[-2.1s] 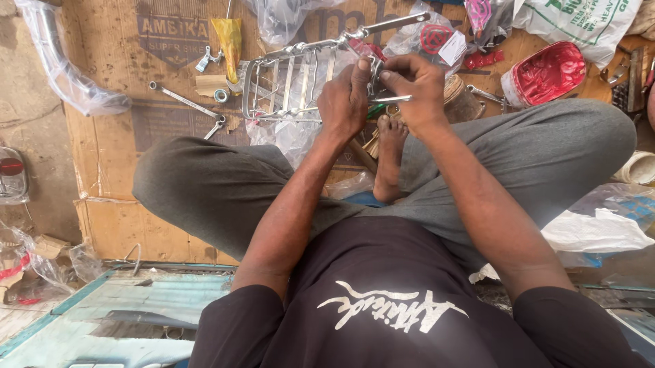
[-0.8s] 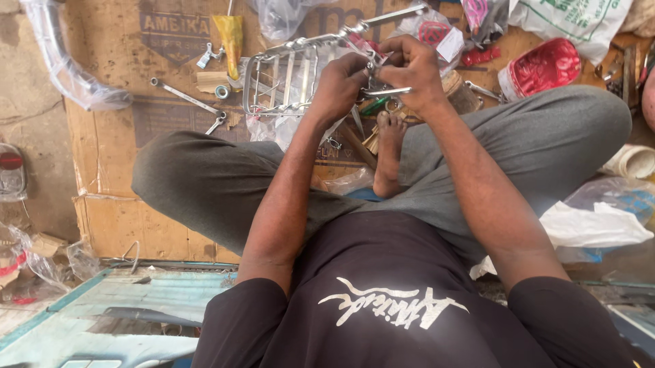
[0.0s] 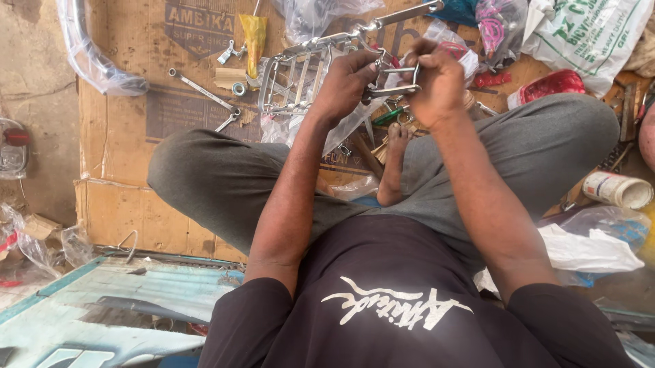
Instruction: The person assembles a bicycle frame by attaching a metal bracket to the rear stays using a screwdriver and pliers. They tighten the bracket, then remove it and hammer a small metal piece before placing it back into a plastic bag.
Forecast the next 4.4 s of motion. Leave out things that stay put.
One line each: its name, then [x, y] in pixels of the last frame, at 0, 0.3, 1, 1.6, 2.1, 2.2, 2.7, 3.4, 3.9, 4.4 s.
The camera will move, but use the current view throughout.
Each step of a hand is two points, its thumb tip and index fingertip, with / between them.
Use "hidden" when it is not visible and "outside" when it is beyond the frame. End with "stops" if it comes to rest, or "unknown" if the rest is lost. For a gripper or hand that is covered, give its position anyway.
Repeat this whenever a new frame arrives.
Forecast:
chrome bicycle carrier rack: [312, 74] [308, 73] [311, 78] [313, 79] [317, 48] [306, 48] [305, 67] [285, 10] [262, 48] [236, 76]
wooden-handled hammer: [365, 153] [365, 153] [365, 153] [365, 153] [365, 153] [365, 153] [365, 153] [365, 153] [361, 150] [357, 141]
small metal clamp plate with bolt: [414, 75] [393, 77] [394, 80] [385, 82] [364, 65] [361, 63] [346, 50] [371, 10] [360, 47] [360, 47]
left hand: [375, 66]/[387, 64] [376, 69]/[386, 62] [378, 77]/[385, 66] [382, 78]/[380, 69] [294, 25]/[300, 25] [274, 26]/[282, 40] [308, 32]/[290, 27] [299, 49]/[283, 53] [248, 20]/[239, 50] [202, 27]/[200, 61]
right hand: [424, 57]/[418, 46] [406, 50]/[397, 57] [430, 46]/[384, 50] [434, 45]/[381, 47] [346, 29]/[320, 23] [330, 38]/[316, 23] [353, 38]/[359, 20] [387, 36]/[391, 28] [351, 137]/[358, 120] [346, 135]/[353, 135]

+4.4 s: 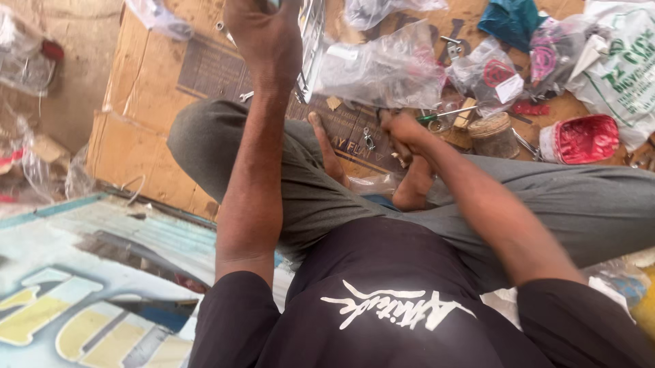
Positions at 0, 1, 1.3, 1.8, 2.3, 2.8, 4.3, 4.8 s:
chrome bicycle carrier rack: [310, 41] [368, 23] [389, 49] [384, 45] [366, 36] [351, 35] [365, 63] [365, 68]
wooden-handled hammer: [395, 138] [476, 92] [436, 75] [439, 58] [578, 96] [407, 52] [436, 77] [414, 99]
left hand: outside/[280, 15] [357, 45]/[354, 45] [361, 67]/[367, 60] [358, 64]/[354, 60] [346, 62]/[345, 56] [341, 57]/[335, 53] [351, 80]/[350, 75] [359, 81]/[364, 69]
right hand: [381, 129]/[386, 132] [470, 106]/[500, 39] [431, 93]/[452, 26] [433, 97]/[469, 26] [442, 118]/[470, 56] [422, 90]/[448, 23] [445, 105]/[461, 44] [424, 121]/[442, 64]

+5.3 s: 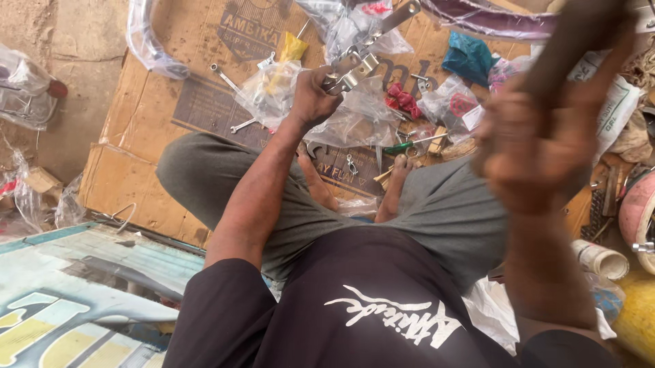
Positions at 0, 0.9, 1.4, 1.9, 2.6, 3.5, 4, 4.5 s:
chrome bicycle carrier rack: [350, 72] [353, 63] [339, 55] [333, 53] [408, 108] [463, 45] [469, 33] [462, 20]
wooden-handled hammer: [563, 56] [418, 42] [424, 101] [396, 151] [407, 175] stops
left hand: [339, 89]/[338, 81] [336, 80]/[333, 76] [315, 36]/[304, 34] [315, 47]/[309, 36] [398, 82]/[413, 68] [337, 42]/[377, 31] [372, 21]/[395, 21] [377, 6]/[387, 6]
right hand: [506, 106]/[584, 56] [413, 76]/[435, 23] [403, 130]/[410, 109] [392, 137]/[394, 144] [415, 114]/[410, 112] [449, 51]/[436, 53] [458, 43]/[452, 35] [460, 32]/[448, 31]

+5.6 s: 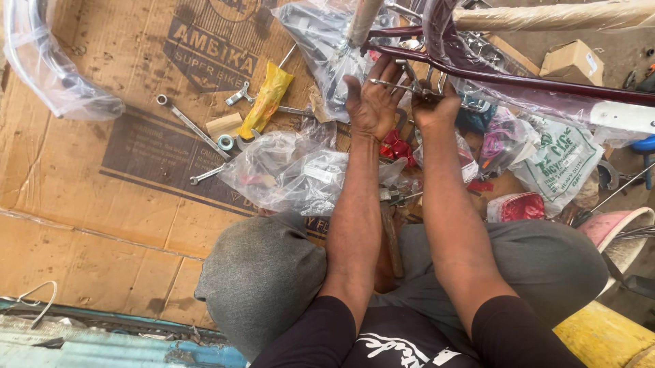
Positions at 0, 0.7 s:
left hand: [351, 76]/[386, 54] [390, 48]/[394, 50]
right hand: [450, 83]/[435, 78] [446, 80]/[422, 89]

